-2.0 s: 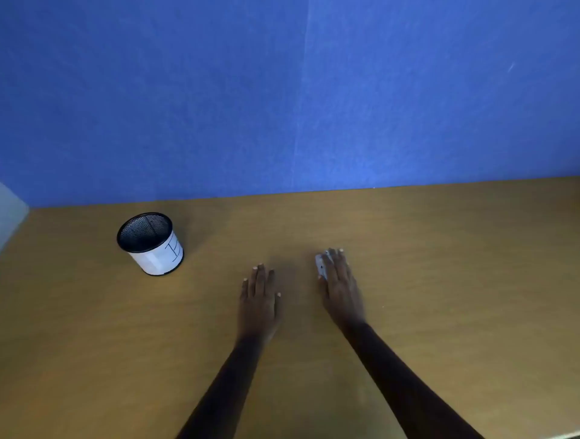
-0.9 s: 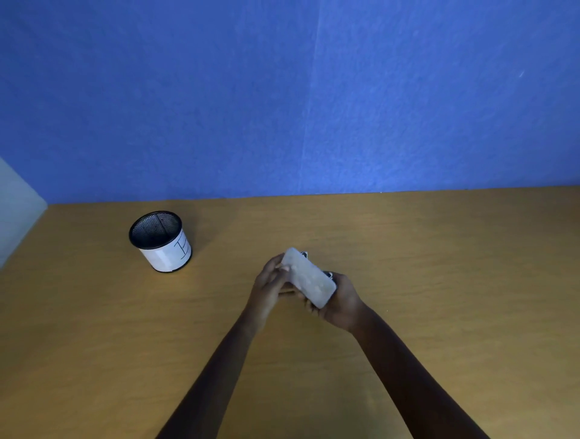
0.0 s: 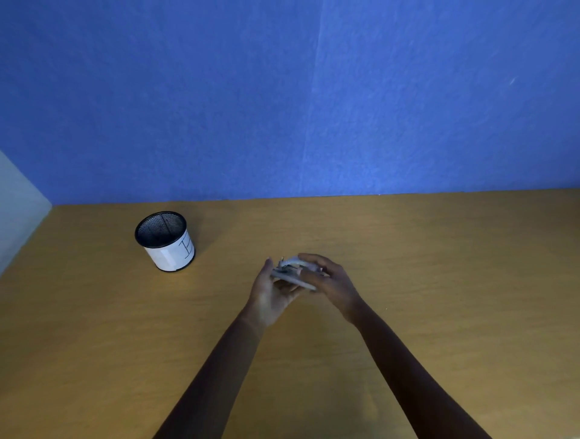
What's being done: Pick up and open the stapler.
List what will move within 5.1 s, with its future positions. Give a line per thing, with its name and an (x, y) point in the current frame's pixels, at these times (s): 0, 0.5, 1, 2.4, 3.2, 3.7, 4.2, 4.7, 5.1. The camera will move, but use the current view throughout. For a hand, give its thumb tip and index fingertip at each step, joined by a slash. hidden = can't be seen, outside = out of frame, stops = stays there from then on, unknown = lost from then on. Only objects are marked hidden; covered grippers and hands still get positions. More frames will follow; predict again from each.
grey stapler (hole punch) body: (297, 272) (278, 268) (280, 267) (287, 288) (296, 286) (299, 277) (299, 263) (297, 258) (297, 258)
left hand: (272, 259)/(296, 265) (260, 260)/(277, 259) (252, 245)/(284, 247) (280, 255)/(304, 271) (279, 261)/(293, 269) (278, 257)/(298, 262) (297, 257)/(308, 255) (293, 266)/(305, 254) (286, 262)/(302, 252)
right hand: (299, 270)/(297, 256) (303, 268)/(293, 265) (307, 268)/(289, 272) (303, 261)/(296, 268) (294, 258)/(283, 255) (299, 251)/(288, 249) (303, 235)/(305, 235) (305, 232)/(302, 249) (305, 231)/(302, 248)

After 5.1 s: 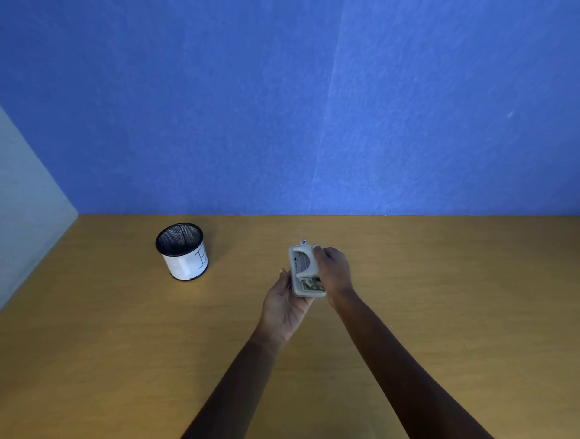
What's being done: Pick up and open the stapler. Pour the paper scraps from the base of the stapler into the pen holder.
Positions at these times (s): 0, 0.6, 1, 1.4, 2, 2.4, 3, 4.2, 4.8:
grey stapler (hole punch) body: (307, 270) (306, 269) (320, 265) (329, 266) (339, 273) (351, 290) stops
translucent plastic stapler base tray: hidden (291, 284) (297, 278) (299, 278) (291, 277) (289, 279) (289, 279) (283, 272) (275, 267)
white paper scraps: hidden (285, 259) (297, 275) (300, 275) (290, 275) (290, 276) (289, 275) (282, 269) (274, 264)
left hand: (298, 272)/(312, 264) (297, 262)/(313, 259) (284, 265)/(310, 267) (300, 270)/(317, 268) (274, 268)/(302, 265) (273, 269)/(301, 267) (272, 270)/(300, 268) (272, 265)/(285, 260) (223, 271)/(209, 266)
right hand: (315, 245)/(311, 261) (316, 253)/(306, 260) (325, 261)/(311, 263) (327, 268)/(314, 266) (343, 269)/(328, 267) (363, 275)/(356, 290) (357, 279)/(350, 297) (299, 268)/(282, 277) (284, 264)/(266, 273)

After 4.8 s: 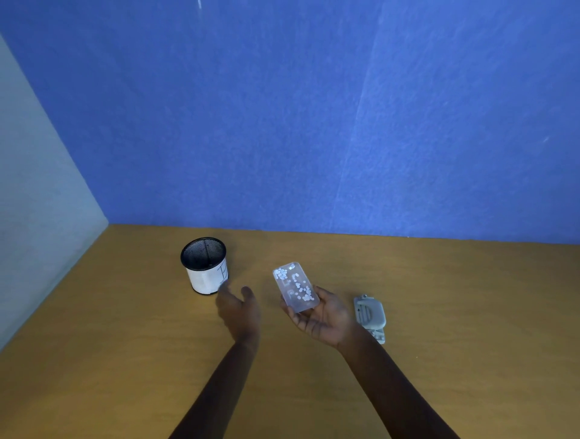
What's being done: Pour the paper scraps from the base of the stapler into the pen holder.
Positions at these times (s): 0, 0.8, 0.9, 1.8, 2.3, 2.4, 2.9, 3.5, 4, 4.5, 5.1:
translucent plastic stapler base tray: (296, 287) (237, 251) (229, 249) (212, 249) (206, 255) (202, 253) (196, 252) (205, 251) (197, 255) (202, 246) (211, 244)
white paper scraps: (295, 284) (236, 248) (228, 247) (209, 249) (202, 256) (202, 260) hidden hidden hidden hidden hidden
left hand: (244, 288)/(230, 282) (224, 268)/(181, 257) (222, 267)/(176, 255) (223, 266)/(183, 255) stops
right hand: (305, 284)/(288, 293) (248, 252)/(231, 256) (241, 249)/(225, 254) (215, 236)/(214, 243) (207, 233)/(220, 241) (202, 234)/(217, 239) (189, 248)/(206, 245) (221, 246)/(216, 249) (209, 242)/(203, 242) (222, 242)/(225, 245) (230, 243)/(231, 242)

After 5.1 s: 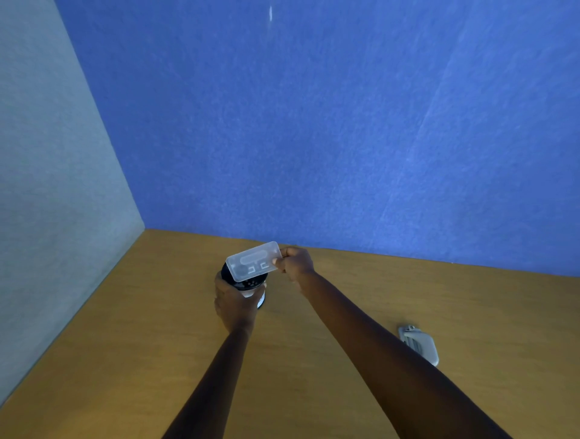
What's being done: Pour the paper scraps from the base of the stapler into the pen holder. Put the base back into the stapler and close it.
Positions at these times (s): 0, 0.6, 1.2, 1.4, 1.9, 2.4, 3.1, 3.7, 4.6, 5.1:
grey stapler (hole punch) body: (420, 347) (420, 347) (420, 347) (420, 347) (419, 356) (394, 342) (356, 333) (360, 334) (348, 337) (343, 331)
translucent plastic stapler base tray: (254, 261) (283, 277) (329, 316) (335, 323) (342, 329) (347, 333) (348, 335) (353, 335) hidden hidden
left hand: (266, 285)/(226, 270) (263, 313)/(234, 304) (304, 303)/(344, 307) (330, 299)/(337, 303) (342, 315)/(348, 308) (350, 313)/(355, 314) (337, 310)/(367, 314) (356, 316)/(366, 317) (326, 316)/(339, 327) (325, 317)/(337, 323)
right hand: (274, 261)/(273, 259) (299, 289)/(299, 287) (336, 338)/(335, 338) (357, 331)/(356, 337) (428, 344)/(436, 339) (406, 339)/(402, 340) (368, 326)/(361, 323) (368, 327)/(364, 325) (368, 316)/(359, 322) (363, 344)/(353, 337)

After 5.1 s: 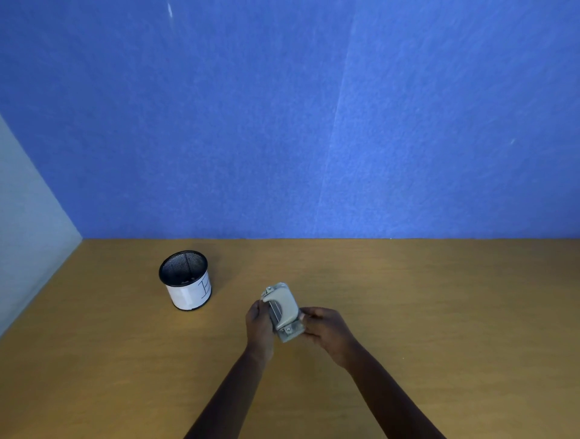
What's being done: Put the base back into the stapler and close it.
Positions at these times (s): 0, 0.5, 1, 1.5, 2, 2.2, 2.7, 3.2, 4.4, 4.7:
grey stapler (hole punch) body: (283, 311) (285, 312) (295, 313) (314, 307) (315, 307) (306, 313) (299, 321) (299, 321) (312, 309) (313, 300)
left hand: (266, 301)/(276, 305) (269, 300)/(277, 302) (284, 300)/(296, 303) (306, 320)/(312, 313) (293, 310)/(307, 319) (283, 301)/(308, 307) (283, 303)/(307, 304) (282, 305)/(307, 305) (297, 322)/(304, 323) (305, 321)/(306, 309)
right hand: (300, 320)/(294, 316) (306, 332)/(296, 325) (302, 302)/(294, 314) (318, 302)/(311, 307) (319, 304)/(311, 307) (309, 309)/(303, 310) (305, 316)/(303, 321) (304, 318)/(304, 323) (316, 306)/(314, 312) (316, 300)/(314, 300)

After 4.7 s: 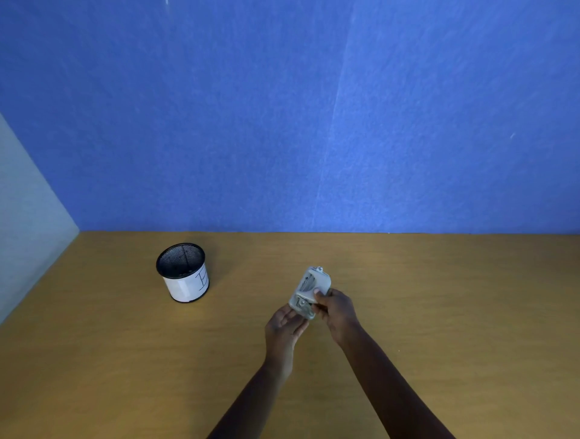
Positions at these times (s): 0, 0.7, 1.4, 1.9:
grey stapler (hole punch) body: (310, 292) (308, 296) (312, 314) (348, 312)
left hand: (303, 313)/(303, 302) (302, 318)/(304, 313) (301, 314)/(308, 315) (281, 316)/(279, 305)
right hand: (313, 293)/(311, 293) (311, 293)/(308, 294) (313, 312)/(315, 309) (349, 310)/(349, 314)

